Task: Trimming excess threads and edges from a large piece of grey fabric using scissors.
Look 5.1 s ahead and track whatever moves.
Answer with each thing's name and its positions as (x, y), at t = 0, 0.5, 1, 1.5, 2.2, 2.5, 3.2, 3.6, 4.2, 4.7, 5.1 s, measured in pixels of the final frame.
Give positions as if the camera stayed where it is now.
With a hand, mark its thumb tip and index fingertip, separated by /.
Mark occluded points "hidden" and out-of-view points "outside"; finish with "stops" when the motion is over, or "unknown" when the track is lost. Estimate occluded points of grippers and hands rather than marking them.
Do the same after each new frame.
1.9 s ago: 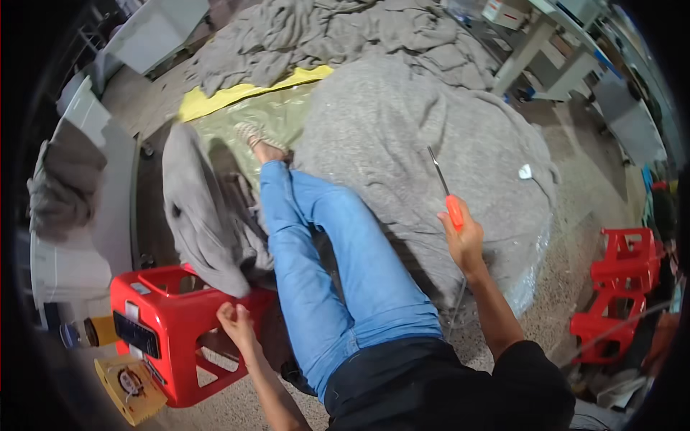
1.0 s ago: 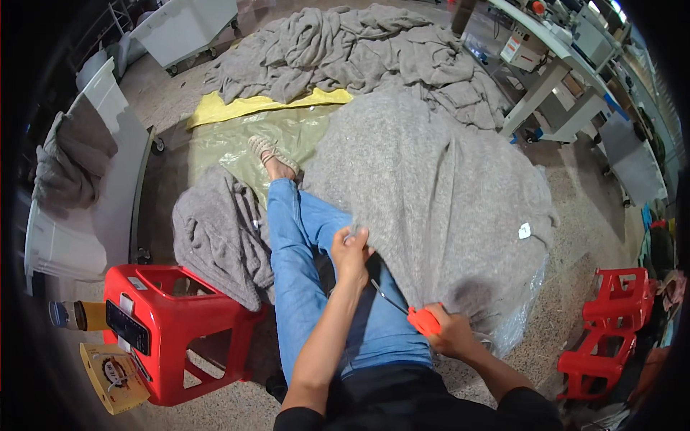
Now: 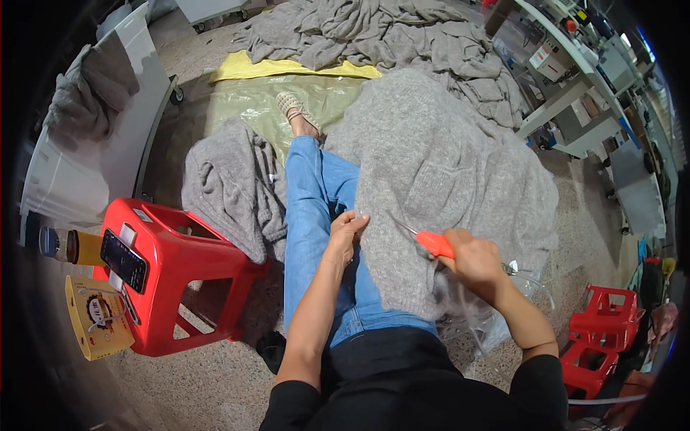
orange air blow gun with metal nozzle: (433, 244) (402, 243) (427, 261) (468, 245) (431, 244) (430, 273) (518, 290) (415, 219) (402, 296) (414, 285) (351, 311)
grey knit cardigan: (437, 199) (424, 196) (420, 197) (430, 213) (342, 220) (351, 220) (354, 271) (342, 239) (325, 244) (329, 252) (330, 243)
left hand: (366, 217)/(364, 214) (359, 220)/(358, 213) (358, 214)/(358, 209) (417, 296)/(426, 272) (214, 239)/(197, 231) (352, 296)/(352, 295) (251, 313)/(254, 267) (269, 240)/(276, 236) (251, 277)/(251, 272) (262, 271)/(264, 264) (276, 277)/(275, 267)
right hand: (440, 257)/(449, 240) (405, 255)/(422, 247) (431, 272)/(448, 262) (462, 255)/(469, 249) (421, 251)/(427, 223) (426, 272)/(430, 245) (494, 308)/(481, 291) (415, 229)/(415, 200) (408, 297)/(402, 288) (421, 291)/(414, 268) (368, 313)/(367, 305)

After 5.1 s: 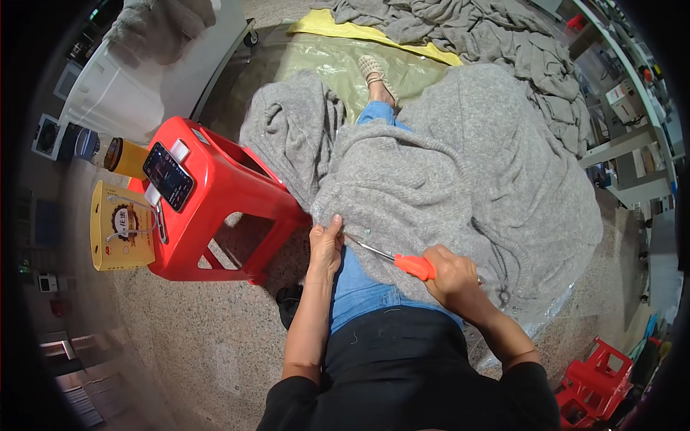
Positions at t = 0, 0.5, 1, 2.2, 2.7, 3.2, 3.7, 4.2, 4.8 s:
orange air blow gun with metal nozzle: (413, 266) (448, 270) (486, 245) (523, 208) (505, 193) (502, 204) (548, 221) (534, 287) (490, 232)
grey knit cardigan: (399, 199) (399, 194) (397, 216) (270, 7) (303, 122) stops
grey knit cardigan: hidden hidden hidden (538, 153) (535, 154) (525, 157) (535, 154) (535, 178) (499, 172)
left hand: (339, 216)/(338, 207) (341, 206)/(343, 205) (419, 310)/(411, 303) outside (384, 168)/(383, 161) (494, 211)/(497, 210) (498, 185)/(504, 197) (476, 181)/(474, 174) (432, 172)/(430, 169)
right hand: (429, 273)/(430, 264) (459, 271)/(470, 273) (475, 250)/(490, 252) (516, 205)/(523, 199) (506, 204)/(522, 186) (503, 215)/(519, 197) (538, 222)/(546, 212) (524, 289)/(530, 270) (490, 244)/(505, 241)

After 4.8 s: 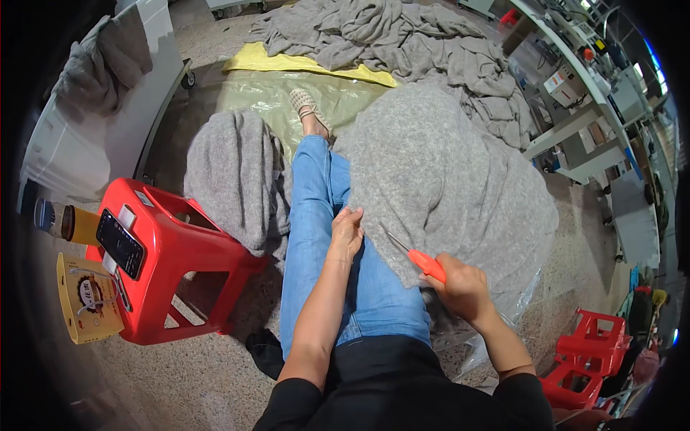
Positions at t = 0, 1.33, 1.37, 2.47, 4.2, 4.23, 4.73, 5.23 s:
orange air blow gun with metal nozzle: (425, 263) (418, 252) (419, 253) (496, 251) (488, 261) (482, 258) (398, 289) (364, 301)
grey knit cardigan: (431, 194) (426, 182) (427, 184) (450, 177) (359, 245) (360, 242) (329, 240) (331, 226)
left hand: (363, 208)/(361, 205) (357, 209)/(356, 210) (357, 210)/(357, 211) (426, 237)/(430, 215) (294, 261)/(290, 243) (290, 251)/(286, 236) (278, 274)/(273, 270) (277, 261)/(278, 260)
right hand: (427, 275)/(443, 269) (416, 263)/(436, 260) (417, 264)/(437, 260) (487, 263)/(493, 250) (467, 279)/(461, 255) (463, 275)/(458, 251) (404, 299)/(401, 272) (370, 313)/(386, 303)

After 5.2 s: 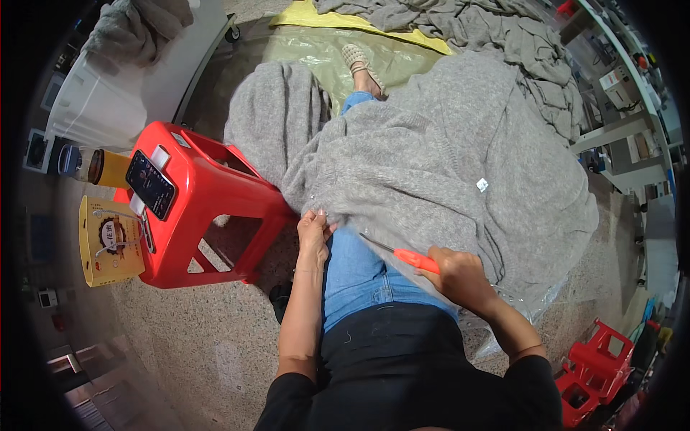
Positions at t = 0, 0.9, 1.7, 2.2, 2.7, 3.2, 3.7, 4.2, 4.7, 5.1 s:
orange air blow gun with metal nozzle: (415, 260) (489, 239) (491, 214) (535, 188) (495, 186) (524, 243) (509, 304) (510, 260) (475, 201) (479, 218)
grey knit cardigan: (383, 183) (383, 203) (366, 158) (241, 12) (294, 117) stops
grey knit cardigan: (515, 167) (515, 167) (515, 167) (515, 167) (522, 152) (523, 153) (521, 181) (501, 180) (495, 163) (492, 162)
left hand: (325, 209)/(326, 208) (399, 295)/(399, 293) (241, 37)/(246, 32) (130, 27)/(124, 17) (418, 171)/(417, 168) (473, 152)/(478, 162) (441, 184)/(442, 180) (420, 191)/(421, 191) (416, 158)/(415, 152) (410, 157)/(411, 157)
right hand: (420, 273)/(437, 265) (479, 250)/(494, 249) (482, 223)/(490, 217) (526, 191)/(533, 178) (499, 199)/(509, 182) (523, 242)/(531, 232) (511, 311)/(519, 296) (511, 276)/(523, 245) (475, 210)/(494, 210) (477, 229)/(499, 229)

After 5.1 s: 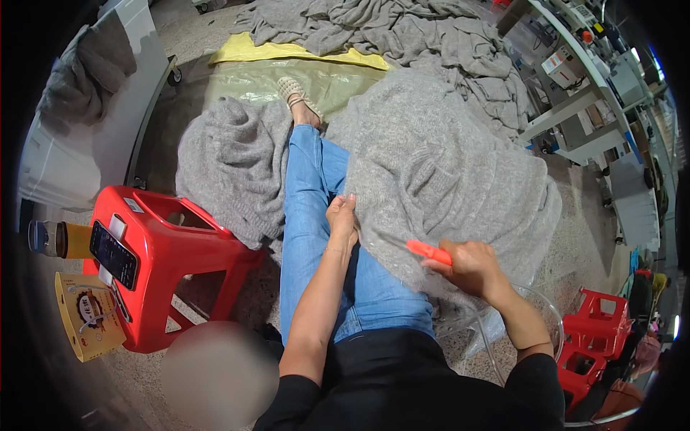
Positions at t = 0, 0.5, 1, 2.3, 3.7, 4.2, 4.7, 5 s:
orange air blow gun with metal nozzle: (428, 252) (430, 252) (436, 250) (450, 261) (438, 257) (431, 234) (518, 246) (435, 190)
grey knit cardigan: (437, 183) (441, 190) (440, 191) (447, 186) (389, 206) (389, 200) (364, 283) (360, 222)
left hand: (351, 194)/(353, 194) (359, 224)/(353, 220) (360, 226)/(357, 228) (385, 246)/(382, 234) (211, 285)/(211, 285) (379, 245)/(375, 242) (202, 305)/(220, 273) (255, 220)/(266, 221)
right hand: (427, 265)/(452, 258) (429, 263)/(451, 259) (432, 266)/(455, 262) (450, 273)/(469, 269) (431, 259)/(440, 228) (426, 243)/(439, 219) (500, 252)/(499, 231) (452, 203)/(452, 178)

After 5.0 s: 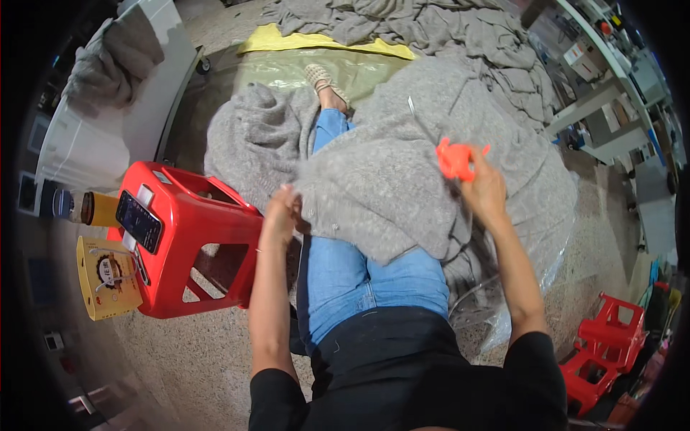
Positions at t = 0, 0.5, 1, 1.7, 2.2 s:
orange air blow gun with metal nozzle: (454, 159) (403, 267) (424, 272) (456, 245) (447, 229)
grey knit cardigan: (383, 189) (382, 191) (376, 188) (374, 195) (336, 143)
left hand: (283, 183)/(293, 186) (318, 205)/(315, 203) (336, 214)/(334, 206) (315, 229)/(312, 224) (227, 60)/(226, 54)
right hand: (470, 173)/(470, 149) (400, 279)/(406, 255) (423, 283)/(440, 276) (442, 252)/(456, 249) (443, 238)/(450, 230)

